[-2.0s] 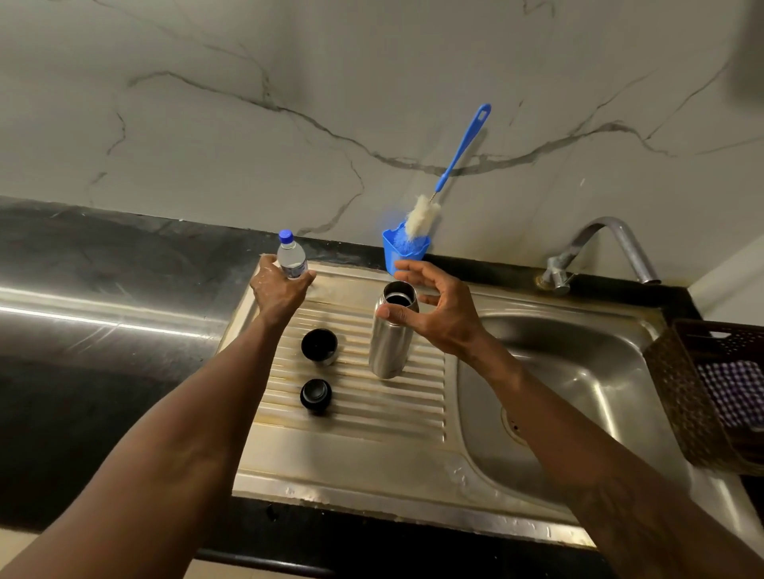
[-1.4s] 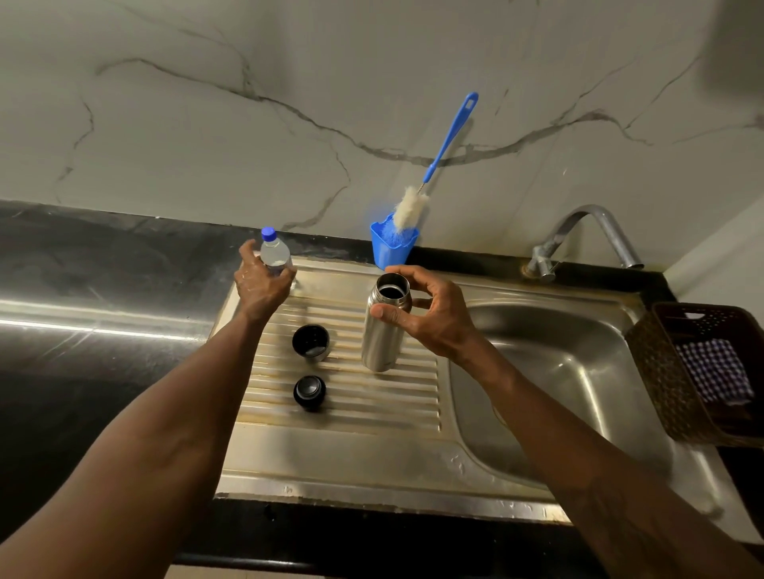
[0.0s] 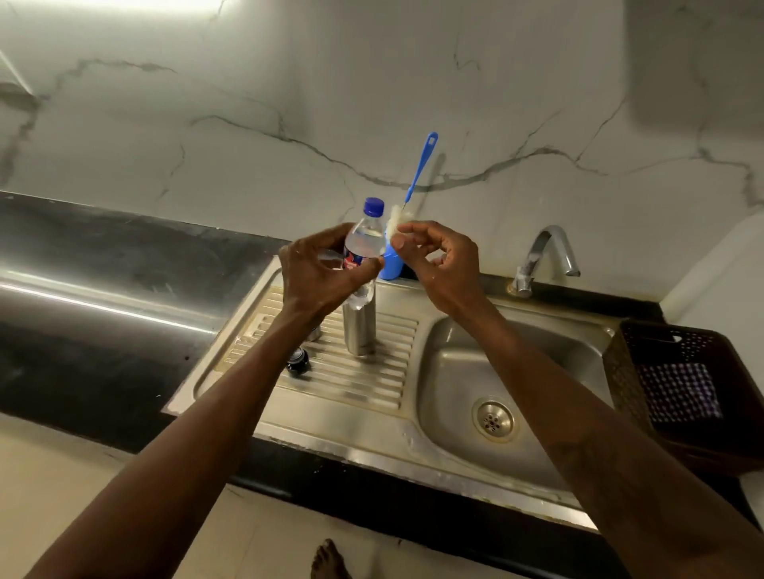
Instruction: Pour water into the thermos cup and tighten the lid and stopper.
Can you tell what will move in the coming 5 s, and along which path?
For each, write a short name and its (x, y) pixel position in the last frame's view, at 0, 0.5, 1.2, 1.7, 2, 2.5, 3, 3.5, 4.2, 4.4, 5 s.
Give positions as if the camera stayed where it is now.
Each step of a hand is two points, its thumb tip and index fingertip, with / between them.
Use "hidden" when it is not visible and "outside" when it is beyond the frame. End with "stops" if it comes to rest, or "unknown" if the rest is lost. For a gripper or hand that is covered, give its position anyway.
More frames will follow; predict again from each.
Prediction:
clear plastic water bottle: (363, 257) (423, 316) (412, 370) (394, 360) (378, 358) (361, 356) (352, 357) (340, 365) (322, 371) (321, 372) (338, 359)
small blue bottle cap: (374, 208) (434, 277) (419, 301) (410, 315) (384, 320) (363, 320) (351, 320) (344, 331) (368, 383) stops
left hand: (381, 256)/(369, 225) (453, 324)/(434, 295) (425, 373)/(426, 352) (410, 363)/(402, 340) (389, 362)/(381, 333) (372, 359)/(364, 329) (364, 361)/(355, 332) (350, 370)/(345, 343) (335, 372)/(321, 349) (336, 373)/(323, 352) (354, 364)/(338, 340)
right hand: (398, 239)/(402, 232) (418, 276)/(437, 298) (419, 305)/(450, 339) (386, 321)/(412, 326) (377, 334)/(362, 313) (370, 328)/(354, 320) (343, 329)/(350, 321) (360, 331)/(334, 333) (372, 396)/(367, 384) (370, 400)/(362, 377) (332, 396)/(337, 342)

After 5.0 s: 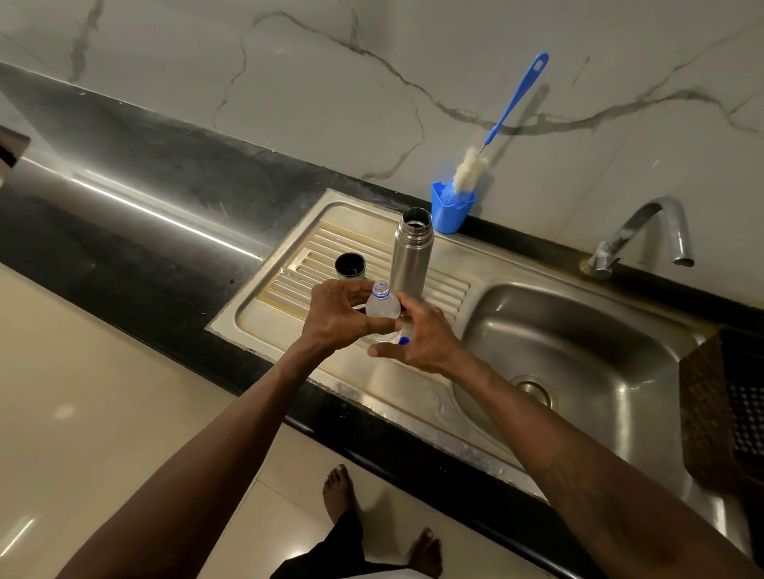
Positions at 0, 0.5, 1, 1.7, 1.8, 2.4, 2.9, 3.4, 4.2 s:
clear plastic water bottle: (382, 313) (435, 300) (505, 304) (587, 318) (602, 328) (634, 348) (611, 338) (609, 333) (621, 326)
steel thermos body: (411, 257) (411, 257) (423, 257) (541, 301) (552, 314) (564, 337) (550, 328) stops
left hand: (398, 321)/(385, 292) (422, 251)/(393, 244) (447, 266)/(411, 223) (558, 311)/(524, 264) (568, 326)/(535, 274) (570, 361)/(561, 308) (557, 354)/(551, 300) stops
right hand: (370, 349)/(382, 294) (415, 313)/(435, 276) (485, 310)/(505, 283) (563, 331)/(592, 299) (576, 339)/(606, 308) (606, 358)/(636, 328) (593, 357)/(625, 315) (606, 358)/(631, 312) (621, 349)/(643, 303)

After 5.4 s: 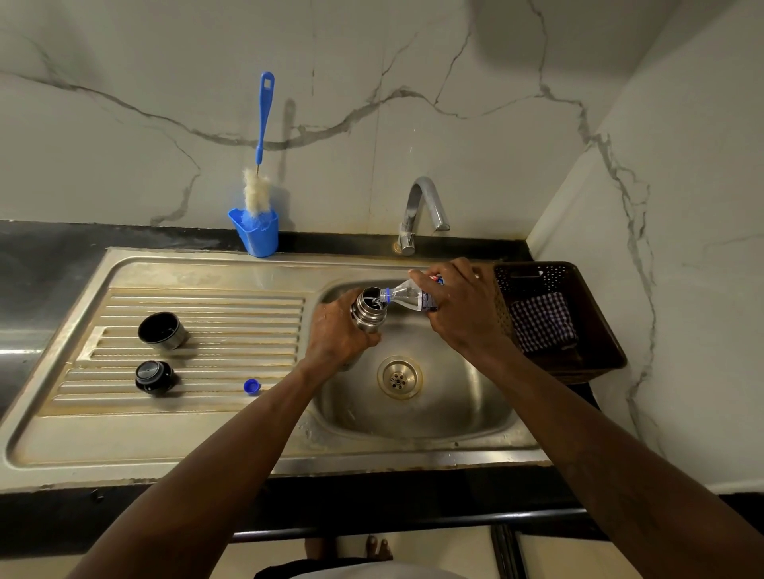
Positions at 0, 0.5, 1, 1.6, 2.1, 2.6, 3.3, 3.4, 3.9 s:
right hand: (431, 307)/(425, 270) (432, 304)/(423, 269) (434, 302)/(421, 267) (434, 302)/(418, 269) (435, 298)/(414, 268) (438, 292)/(411, 267) (429, 288)/(408, 266) (428, 287)/(408, 264) (421, 281)/(404, 263)

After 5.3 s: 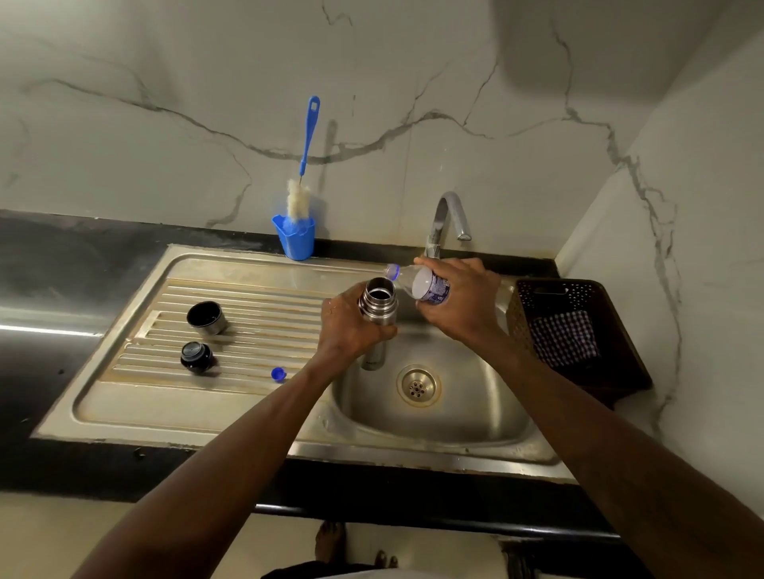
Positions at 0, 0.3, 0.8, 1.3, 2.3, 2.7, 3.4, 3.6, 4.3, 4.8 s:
clear plastic water bottle: (427, 285) (389, 285) (299, 274) (281, 262) (266, 256) stops
steel thermos body: (377, 320) (338, 304) (242, 296) (202, 264) (197, 269) (156, 282) (71, 304) (82, 301) (130, 307) (145, 306)
black thermos stopper: (197, 357) (197, 357) (197, 357) (197, 357) (197, 357) (197, 357) (197, 362) (201, 332) (170, 227) (156, 227)
left hand: (398, 330)/(375, 285) (367, 311)/(336, 281) (267, 295)/(237, 264) (228, 266)/(201, 234) (221, 272)/(197, 233) (181, 283)/(156, 244) (103, 303)/(70, 264) (108, 300)/(88, 264) (158, 304)/(140, 273) (170, 297)/(158, 266)
right hand: (415, 302)/(420, 259) (369, 299)/(388, 264) (283, 292)/(304, 268) (278, 276)/(295, 259) (266, 294)/(286, 278) (228, 309)/(242, 296) (194, 379)/(184, 360) (179, 343)/(199, 316) (144, 219)/(148, 217) (139, 229)/(148, 197)

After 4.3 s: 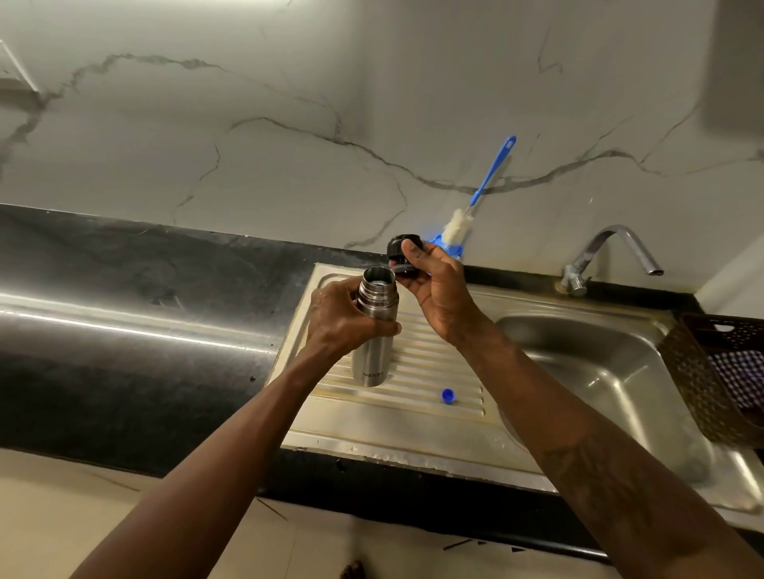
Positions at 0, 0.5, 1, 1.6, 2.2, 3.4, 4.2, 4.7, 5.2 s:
steel thermos body: (375, 327) (384, 327) (388, 325) (391, 325) (384, 319) (392, 316) (380, 309) (375, 299) (369, 304)
black thermos stopper: (406, 254) (395, 254) (395, 261) (398, 262) (389, 262) (398, 258) (375, 250) (375, 245) (367, 249)
left hand: (400, 326)/(383, 295) (410, 320)/(393, 289) (413, 311)/(394, 282) (417, 311)/(399, 281) (413, 306)/(388, 273) (416, 305)/(398, 277) (395, 300)/(383, 272) (383, 271)/(372, 263) (380, 298)/(371, 269)
right hand: (404, 248)/(399, 245) (402, 257)/(404, 228) (400, 270)/(402, 245) (395, 276)/(390, 241) (388, 271)/(384, 239) (371, 271)/(397, 247) (361, 257)/(375, 239) (348, 253)/(373, 228) (357, 264)/(359, 236)

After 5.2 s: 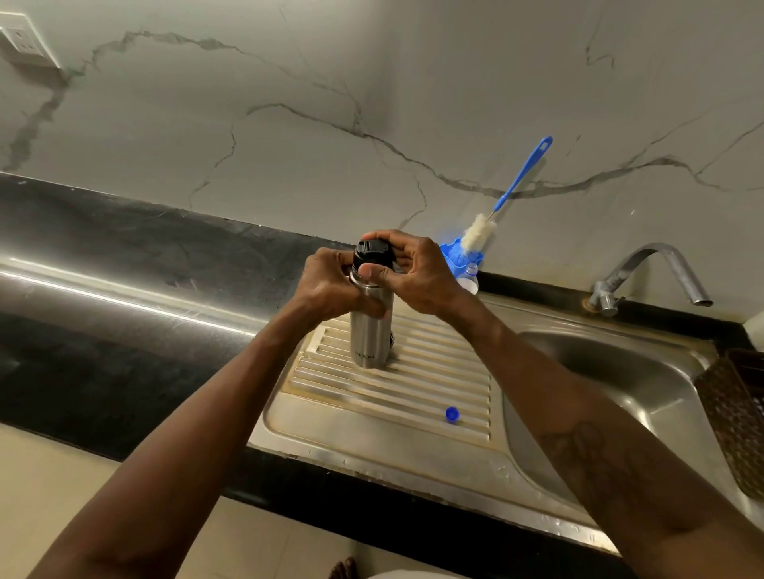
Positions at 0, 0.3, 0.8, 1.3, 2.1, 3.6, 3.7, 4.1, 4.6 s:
steel thermos body: (371, 315) (368, 302) (345, 305) (333, 308) (361, 328) (374, 337) stops
black thermos stopper: (374, 254) (365, 250) (351, 252) (332, 263) (364, 276) hidden hidden hidden hidden
steel thermos cup lid: (378, 345) (378, 345) (378, 345) (372, 339) (378, 255) (385, 273) (386, 275) (380, 274) (388, 277)
left hand: (383, 309)/(376, 276) (376, 267)/(366, 259) (374, 293)/(353, 277) (358, 301)/(338, 281) (391, 317)/(374, 298) (409, 311)/(384, 293) (408, 313)/(383, 294) stops
right hand: (360, 272)/(366, 240) (342, 259)/(367, 228) (343, 259)/(354, 233) (378, 368)/(359, 333) (374, 275)/(391, 238) (374, 276)/(388, 234) (365, 277)/(400, 234) (370, 283)/(388, 235) (354, 269)/(381, 223)

